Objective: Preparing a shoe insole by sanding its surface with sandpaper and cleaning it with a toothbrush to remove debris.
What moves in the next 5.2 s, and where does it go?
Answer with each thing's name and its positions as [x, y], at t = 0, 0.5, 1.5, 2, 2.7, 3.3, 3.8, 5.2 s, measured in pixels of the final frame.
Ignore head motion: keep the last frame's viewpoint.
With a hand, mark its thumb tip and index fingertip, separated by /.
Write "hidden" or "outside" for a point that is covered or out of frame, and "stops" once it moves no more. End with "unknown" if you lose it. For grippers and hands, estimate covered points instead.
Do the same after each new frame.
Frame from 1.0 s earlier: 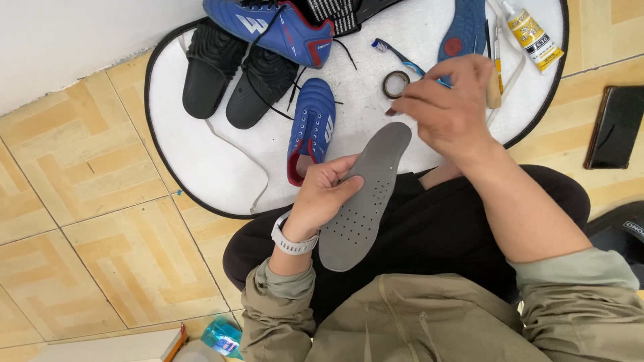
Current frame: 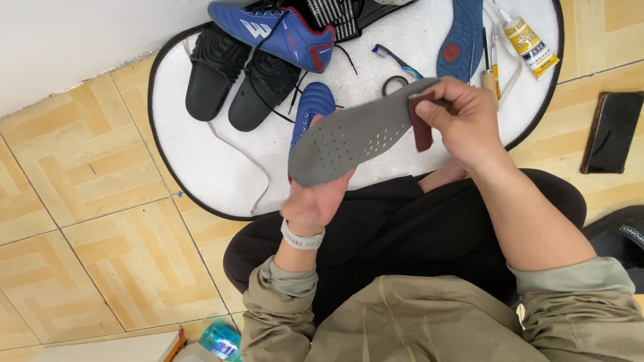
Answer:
gray perforated insole: [360, 134] [333, 166] [348, 167] [357, 182] [356, 179] [361, 168] [360, 167] [370, 207]
reddish-brown folded sandpaper: [421, 123] [394, 159] [374, 146] [387, 119] [384, 114] [376, 131] [376, 134] hidden
left hand: [305, 186]/[320, 116] [352, 158]/[344, 137] [352, 160]/[349, 140] [366, 169]/[358, 171] [345, 183]/[352, 151] [354, 170]/[360, 147] [354, 169]/[361, 159] [355, 198]/[368, 192]
right hand: [412, 108]/[412, 109] [383, 137]/[383, 141] [397, 130]/[386, 142] [404, 107]/[393, 121] [395, 107]/[391, 114] [380, 121]/[383, 131] [355, 173]/[361, 174] [430, 81]/[398, 85]

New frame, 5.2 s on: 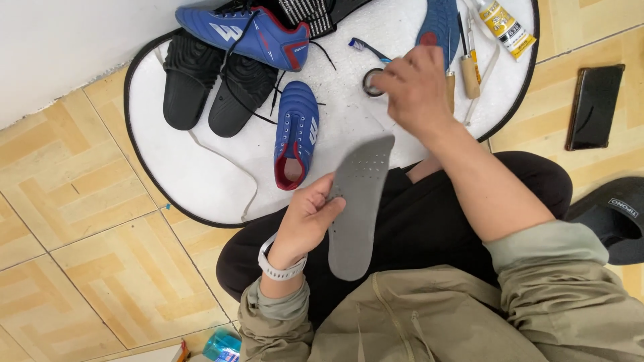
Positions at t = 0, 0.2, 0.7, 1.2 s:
gray perforated insole: [357, 206] [321, 163] [319, 158] [320, 156]
left hand: [342, 199]/[354, 191] [314, 171]/[313, 145] [312, 166]/[310, 144] [313, 163]/[309, 140]
right hand: [407, 74]/[375, 80] [390, 70]/[383, 64] [494, 45]/[481, 28] [485, 32]/[479, 28]

